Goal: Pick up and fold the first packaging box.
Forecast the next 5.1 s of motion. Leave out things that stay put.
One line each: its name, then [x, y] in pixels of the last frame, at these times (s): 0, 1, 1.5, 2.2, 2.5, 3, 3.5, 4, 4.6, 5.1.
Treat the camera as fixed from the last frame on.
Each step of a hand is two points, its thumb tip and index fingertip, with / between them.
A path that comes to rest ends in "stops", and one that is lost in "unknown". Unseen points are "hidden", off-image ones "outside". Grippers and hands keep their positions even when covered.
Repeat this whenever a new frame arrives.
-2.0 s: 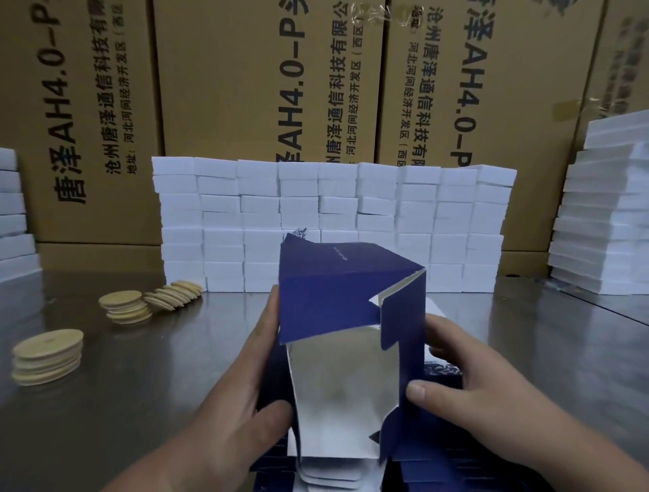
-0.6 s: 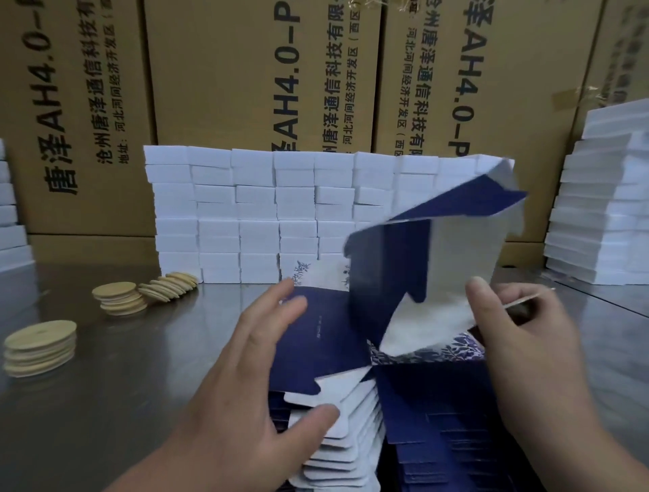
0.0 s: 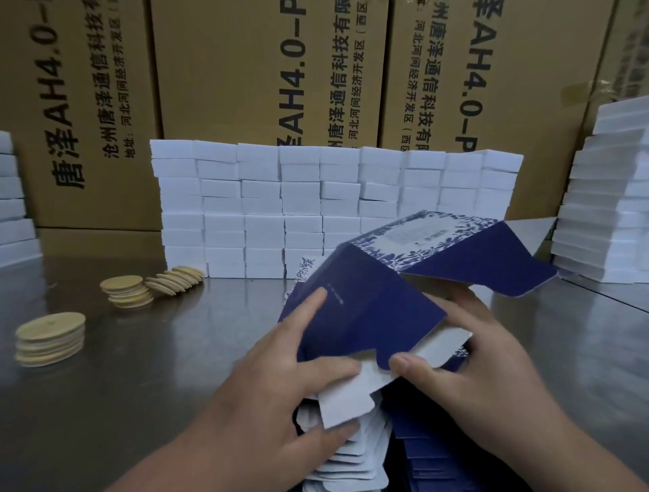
navy blue packaging box with floral panels: [401, 289] [359, 280] [356, 279] [349, 281] [346, 280] [342, 283] [339, 283] stops
left hand: [361, 440]/[376, 340] [296, 363]/[294, 282] [299, 340]/[296, 286] [292, 337]/[281, 265] [294, 330]/[304, 300] [290, 321]/[308, 301] [260, 326]/[282, 293] [272, 325]/[280, 275] [271, 328]/[289, 294] [259, 373]/[280, 299]
right hand: [391, 368]/[380, 290] [416, 334]/[407, 277] [427, 325]/[400, 302] [403, 361]/[406, 296] [394, 364]/[404, 290] [390, 372]/[407, 283] [387, 373]/[405, 291] [389, 376]/[404, 301] [385, 370]/[401, 291] [384, 318]/[372, 301]

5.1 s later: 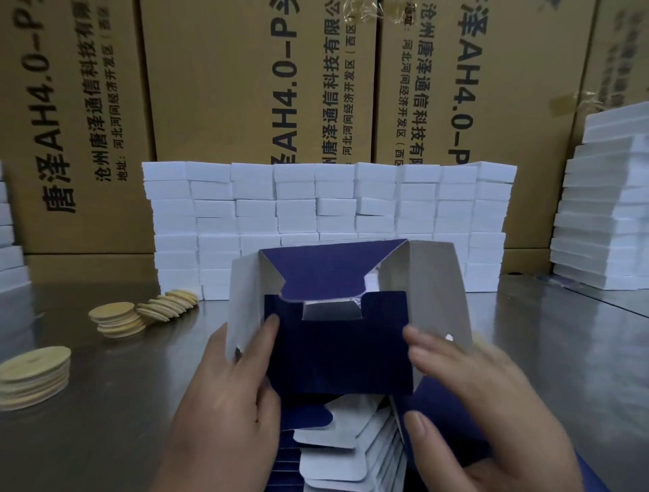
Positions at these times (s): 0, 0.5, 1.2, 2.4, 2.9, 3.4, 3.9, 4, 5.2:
navy blue packaging box with floral panels: [340, 314] [337, 322] [338, 324] [343, 326] [348, 329] [361, 329] [360, 333] [364, 335] [353, 339]
left hand: [257, 411]/[278, 327] [244, 406]/[265, 323] [261, 382]/[279, 329] [263, 417]/[285, 308] [268, 394]/[290, 308] [268, 399]/[312, 314] [333, 435]/[347, 425] [348, 450]/[360, 410] [302, 384]/[284, 295]
right hand: [395, 355]/[379, 331] [453, 343]/[454, 385] [408, 295]/[368, 269] [418, 367]/[419, 360] [419, 349]/[394, 275] [400, 378]/[454, 258] [400, 355]/[428, 286] [404, 346]/[432, 288] [388, 346]/[419, 285]

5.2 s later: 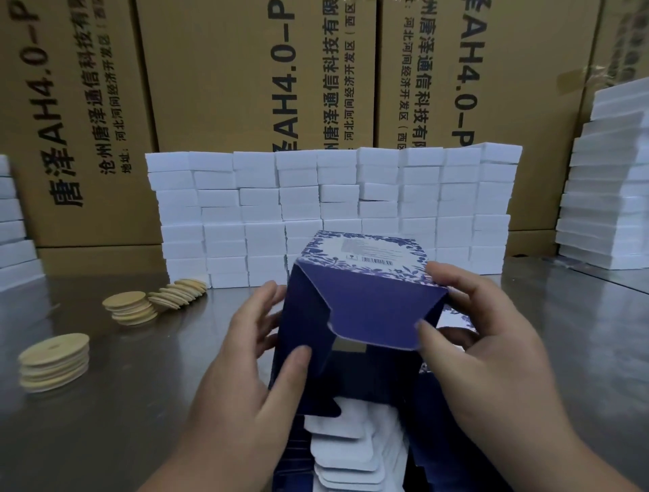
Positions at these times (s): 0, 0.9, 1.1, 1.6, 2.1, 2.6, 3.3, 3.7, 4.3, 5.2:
navy blue packaging box with floral panels: [357, 314] [348, 311] [345, 316] [358, 317] [348, 319] [347, 324] [352, 332] [352, 337] [353, 342] [352, 345]
left hand: [310, 357]/[290, 274] [311, 346]/[288, 293] [316, 347]/[292, 297] [321, 352]/[319, 281] [318, 357]/[321, 312] [327, 367]/[295, 283] [335, 376]/[277, 275] [335, 379]/[284, 277] [339, 378]/[280, 291] [340, 368]/[278, 309]
right hand: [391, 321]/[420, 262] [381, 333]/[385, 272] [378, 335]/[396, 271] [383, 342]/[416, 259] [389, 363]/[385, 283] [366, 366]/[367, 302] [370, 379]/[404, 264] [368, 372]/[429, 261] [368, 369]/[412, 280] [367, 368]/[412, 283]

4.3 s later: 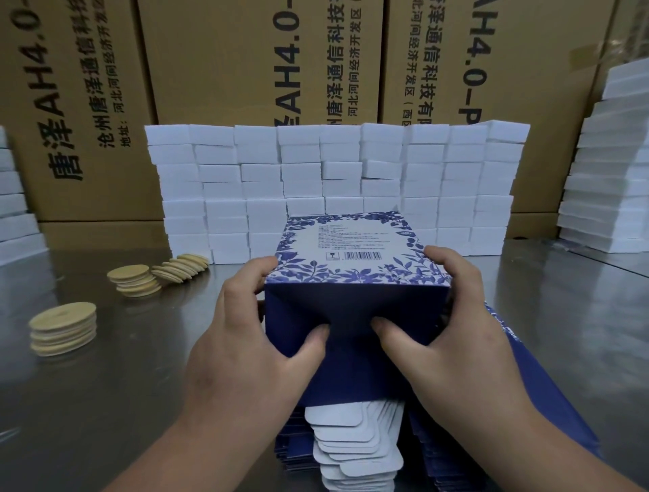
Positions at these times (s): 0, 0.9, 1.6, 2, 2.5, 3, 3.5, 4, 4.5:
navy blue packaging box with floral panels: [355, 304] [354, 307] [354, 307] [351, 305] [346, 291] [358, 297] [345, 298] [359, 292] [361, 292]
left hand: [340, 340]/[285, 255] [341, 331]/[283, 270] [336, 332]/[285, 261] [328, 329]/[282, 256] [311, 319]/[277, 227] [278, 311]/[268, 226] [278, 308]/[299, 252] [298, 299]/[288, 232] [308, 320]/[283, 232]
right hand: [368, 331]/[414, 244] [368, 329]/[415, 247] [368, 324]/[411, 251] [367, 322]/[406, 249] [377, 330]/[394, 223] [413, 303]/[423, 214] [419, 301]/[427, 218] [432, 280]/[412, 218] [415, 275]/[387, 262]

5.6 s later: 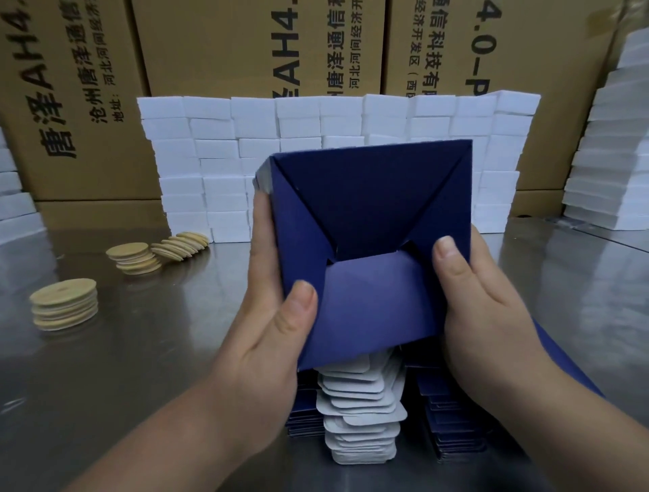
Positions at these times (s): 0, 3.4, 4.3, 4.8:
navy blue packaging box with floral panels: [370, 252] hidden hidden [360, 195]

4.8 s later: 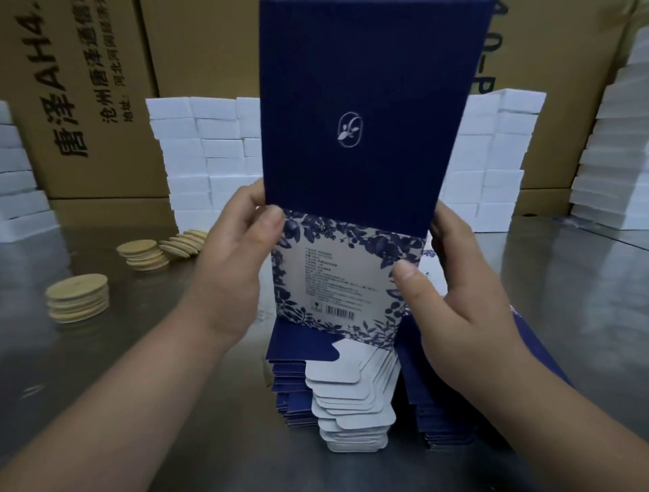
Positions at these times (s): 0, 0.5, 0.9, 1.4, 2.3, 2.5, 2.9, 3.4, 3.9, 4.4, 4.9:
navy blue packaging box with floral panels: [353, 198] [333, 206] [346, 193] [353, 263] [368, 272] [366, 275] [352, 276] [393, 265] [378, 230] [354, 215] [352, 216]
left hand: [286, 207]/[304, 189] [269, 228]/[290, 210] [270, 234]/[288, 267] [300, 284]/[269, 204] [317, 289]/[278, 191] [313, 288]/[303, 214] [304, 267]/[296, 236] [350, 334]/[370, 260] [349, 313]/[329, 238] [326, 274]/[303, 233] [323, 271]/[307, 229]
right hand: [402, 257]/[401, 181] [402, 252]/[372, 213] [410, 255]/[372, 280] [403, 268]/[417, 200] unknown

